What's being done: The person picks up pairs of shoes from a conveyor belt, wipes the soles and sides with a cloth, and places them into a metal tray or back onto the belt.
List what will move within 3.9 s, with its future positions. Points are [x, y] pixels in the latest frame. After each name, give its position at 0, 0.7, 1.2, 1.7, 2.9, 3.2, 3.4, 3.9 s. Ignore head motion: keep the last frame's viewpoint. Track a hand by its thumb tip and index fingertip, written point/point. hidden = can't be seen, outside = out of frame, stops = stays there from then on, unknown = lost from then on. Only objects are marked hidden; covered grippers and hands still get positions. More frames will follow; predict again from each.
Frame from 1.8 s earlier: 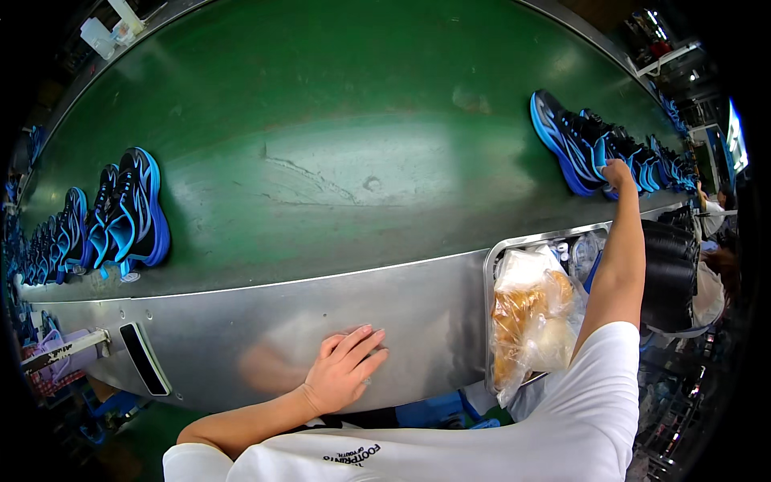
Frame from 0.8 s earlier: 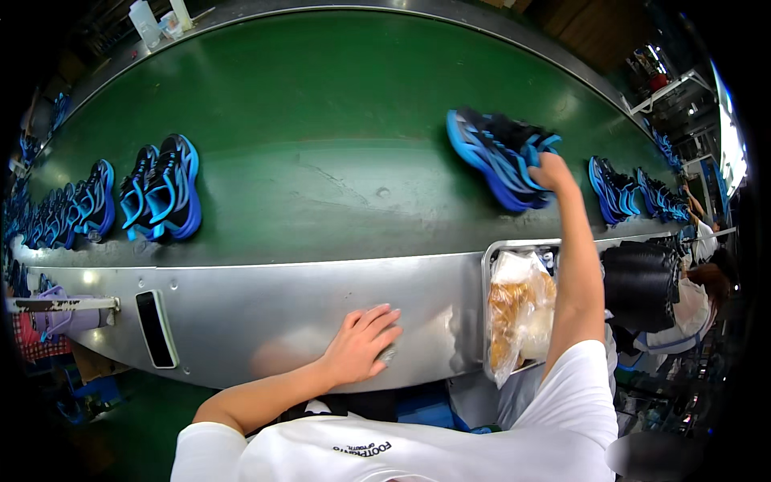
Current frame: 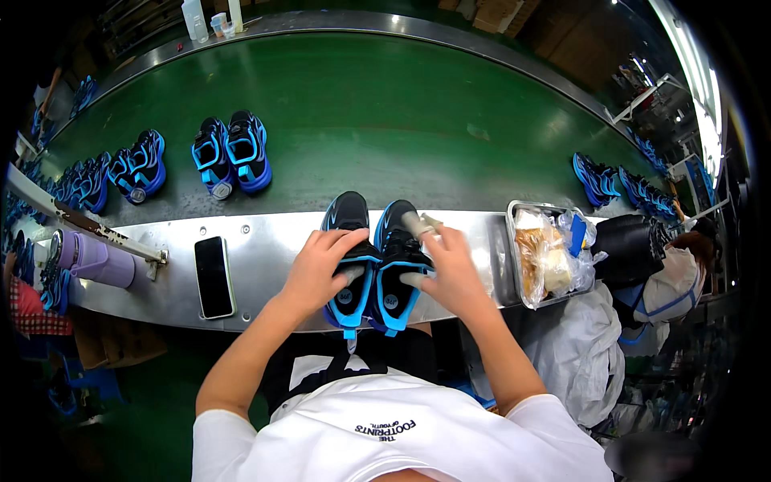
black and blue sneaker: [348, 257] [354, 263] [358, 264] [361, 263] [364, 250] [366, 251] [367, 261] [369, 259]
black and blue sneaker: [399, 261] [400, 265] [403, 266] [406, 266] [410, 262] stops
left hand: [348, 273]/[359, 233] [348, 278]/[372, 265] [355, 284]/[366, 282] [361, 282]/[378, 266] [387, 307]/[383, 262] [385, 305]/[384, 258] [373, 275]/[374, 247] [368, 273]/[381, 258]
right hand: [420, 263]/[414, 229] [411, 275]/[402, 239] [413, 288]/[402, 263] [414, 288]/[401, 262] [415, 290]/[408, 276] [414, 299]/[408, 290] [415, 291]/[404, 271] [417, 285]/[412, 262]

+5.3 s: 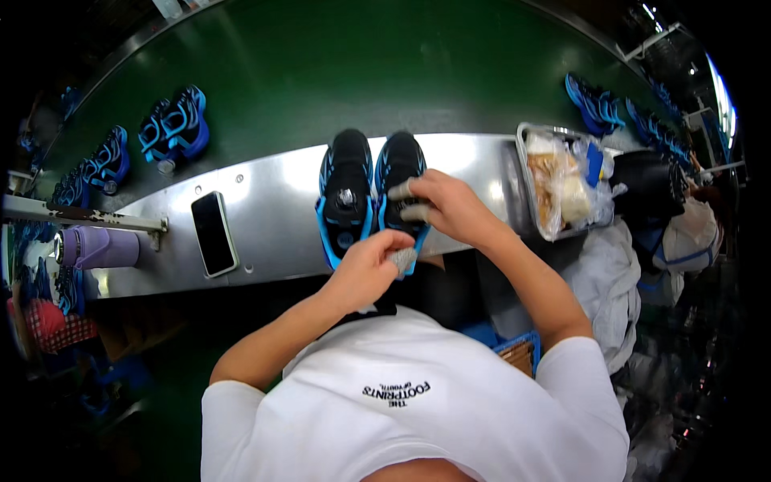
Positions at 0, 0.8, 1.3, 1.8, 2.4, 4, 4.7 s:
left hand: [398, 246]/[405, 239] [400, 230]/[413, 225] [402, 231]/[414, 226] [402, 229]/[414, 225] [396, 233]/[399, 222] [343, 220]/[354, 192] [355, 216]/[356, 194]
right hand: [410, 219]/[397, 195] [407, 214]/[397, 189] [405, 213]/[392, 194] [401, 219]/[397, 196] [407, 204]/[404, 181] [392, 167]/[386, 160] [377, 168]/[368, 159]

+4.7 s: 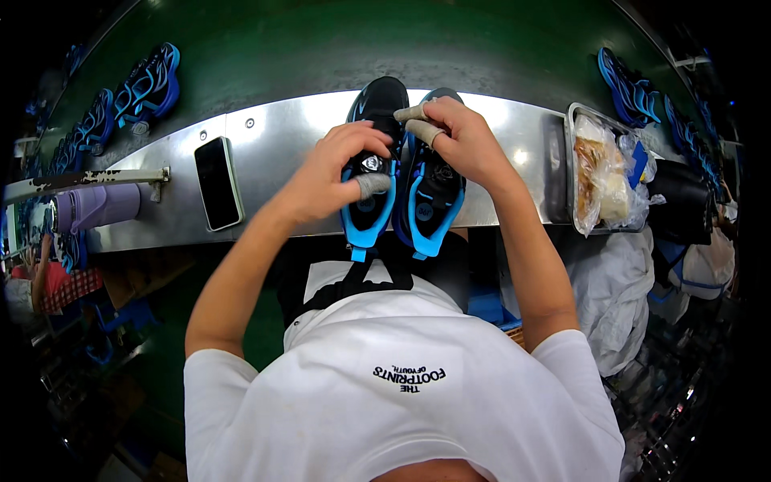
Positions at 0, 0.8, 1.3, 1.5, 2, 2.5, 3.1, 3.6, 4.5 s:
black and blue sneaker: [375, 160] [379, 164] [375, 165] [375, 164] [377, 167] [380, 155] [240, 26] [217, 52] [217, 52]
black and blue sneaker: [436, 171] [440, 173] [440, 173] [440, 173] [440, 173] [442, 167] [295, 21] [257, 34] [257, 34]
black and blue sneaker: [618, 88] [618, 88] [618, 88] [618, 88] [618, 88] [618, 88] [618, 88] [618, 88] [499, 36]
black and blue sneaker: [640, 93] [640, 93] [640, 93] [640, 93] [640, 93] [640, 93] [640, 93] [640, 93] [535, 19]
left hand: [383, 184]/[386, 157] [344, 201]/[360, 202] [358, 194]/[376, 188] [360, 194]/[378, 187] [362, 196]/[381, 192] [420, 250]/[429, 229] [282, 37]/[282, 35] [412, 171]/[429, 152] [452, 176]/[452, 136]
right hand: [414, 127]/[404, 114] [390, 171]/[368, 143] [380, 174]/[363, 152] [385, 175]/[363, 156] [384, 178]/[366, 152] [414, 140]/[404, 123] [534, 128]/[529, 124] [626, 97]/[642, 102] [541, 63]/[544, 58]

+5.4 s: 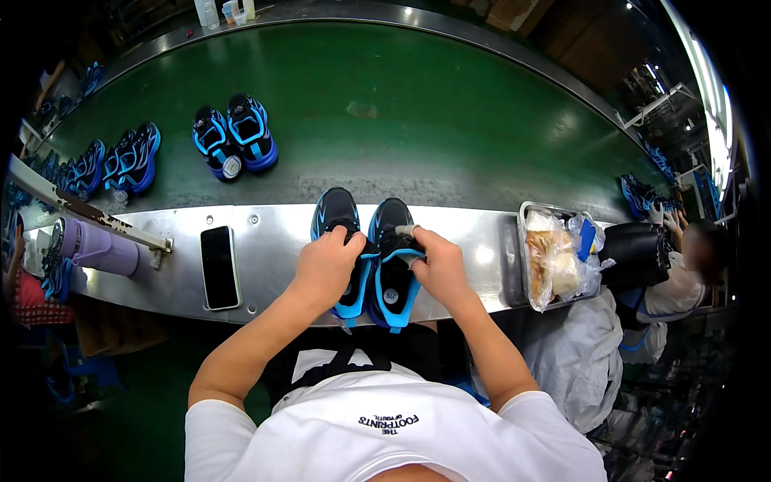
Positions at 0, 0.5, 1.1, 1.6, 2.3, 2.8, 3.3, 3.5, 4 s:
black and blue sneaker: [340, 251] [356, 251] [367, 252] [372, 256] [374, 254] [379, 254] [381, 254] stops
black and blue sneaker: [393, 260] [403, 259] [418, 261] [428, 276] [427, 271] [438, 272] [445, 275] [449, 277] [456, 281]
left hand: [346, 259]/[359, 243] [343, 269]/[366, 256] [360, 277]/[377, 265] [369, 261]/[381, 244] [375, 260]/[388, 242] stops
right hand: [411, 259]/[403, 230] [412, 282]/[398, 257] [393, 296]/[398, 261] [410, 281]/[405, 256] [423, 272]/[412, 252] [422, 278]/[412, 253] [423, 280]/[412, 243] [426, 286]/[414, 245] [428, 283]/[419, 241]

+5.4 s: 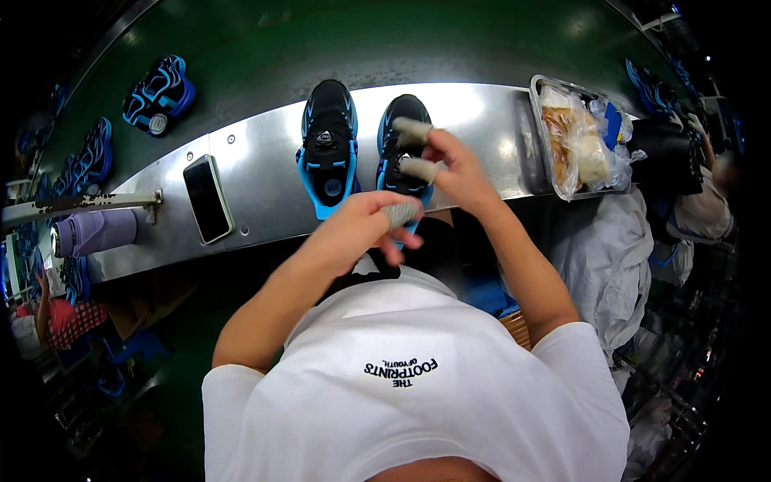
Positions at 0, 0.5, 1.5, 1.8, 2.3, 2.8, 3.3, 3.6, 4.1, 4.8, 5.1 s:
left hand: [406, 211]/[413, 210] [333, 153]/[341, 121] [342, 155]/[337, 123] [334, 155]/[347, 131] [407, 192]/[421, 189] [408, 191]/[422, 185] [411, 188]/[423, 186] [405, 172]/[407, 165] [410, 179]/[394, 166] [389, 169]/[423, 155] [383, 185]/[416, 157]
right hand: [413, 163]/[405, 124] [422, 129]/[417, 103] [423, 125]/[413, 103] [433, 125]/[422, 103] [407, 170]/[390, 142] [408, 171]/[396, 130] [411, 158]/[412, 122] [413, 181]/[425, 120] [396, 188]/[410, 127] [412, 163]/[417, 126] [424, 163]/[428, 130]

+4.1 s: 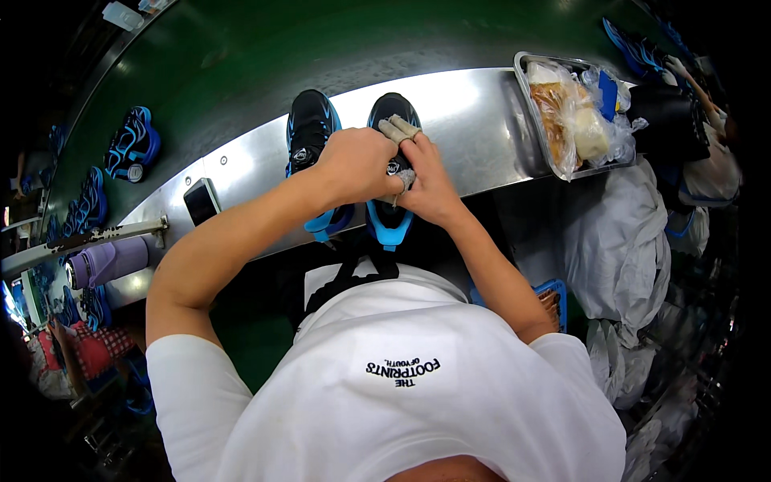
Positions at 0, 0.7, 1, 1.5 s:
black and blue sneaker: [393, 165] [392, 167] [389, 167] [366, 144]
left hand: [391, 182]/[375, 170] [368, 175]/[400, 156] [362, 193]/[390, 161] [359, 214]/[358, 191]
right hand: [380, 192]/[384, 128] [390, 166]/[393, 125] [404, 163]/[406, 127] [417, 163]/[405, 150]

